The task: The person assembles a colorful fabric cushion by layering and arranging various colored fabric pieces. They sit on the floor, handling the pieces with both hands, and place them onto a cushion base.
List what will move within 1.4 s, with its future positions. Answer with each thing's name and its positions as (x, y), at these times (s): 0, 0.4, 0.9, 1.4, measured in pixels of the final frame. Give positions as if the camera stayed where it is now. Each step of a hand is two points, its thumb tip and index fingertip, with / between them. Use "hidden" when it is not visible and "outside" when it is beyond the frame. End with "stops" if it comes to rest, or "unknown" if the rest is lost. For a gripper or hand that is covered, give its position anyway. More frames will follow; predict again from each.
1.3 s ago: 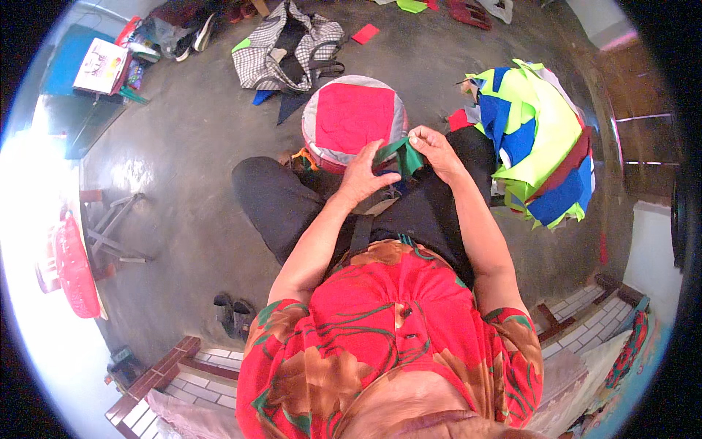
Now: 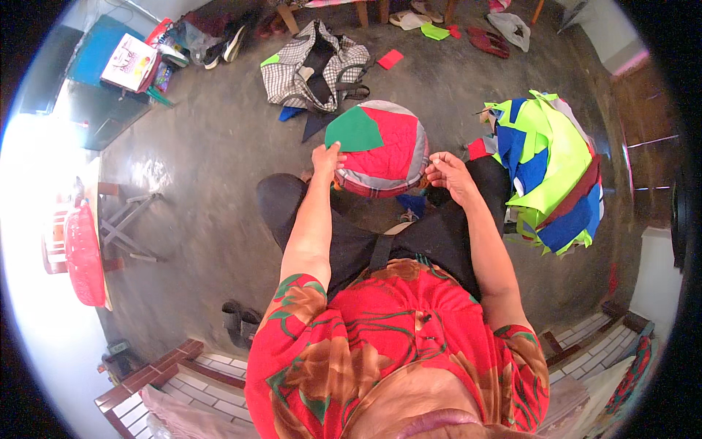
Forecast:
left hand: (339, 142)/(340, 146) (336, 150)/(336, 155) (338, 156)/(323, 148) (356, 167)/(355, 161)

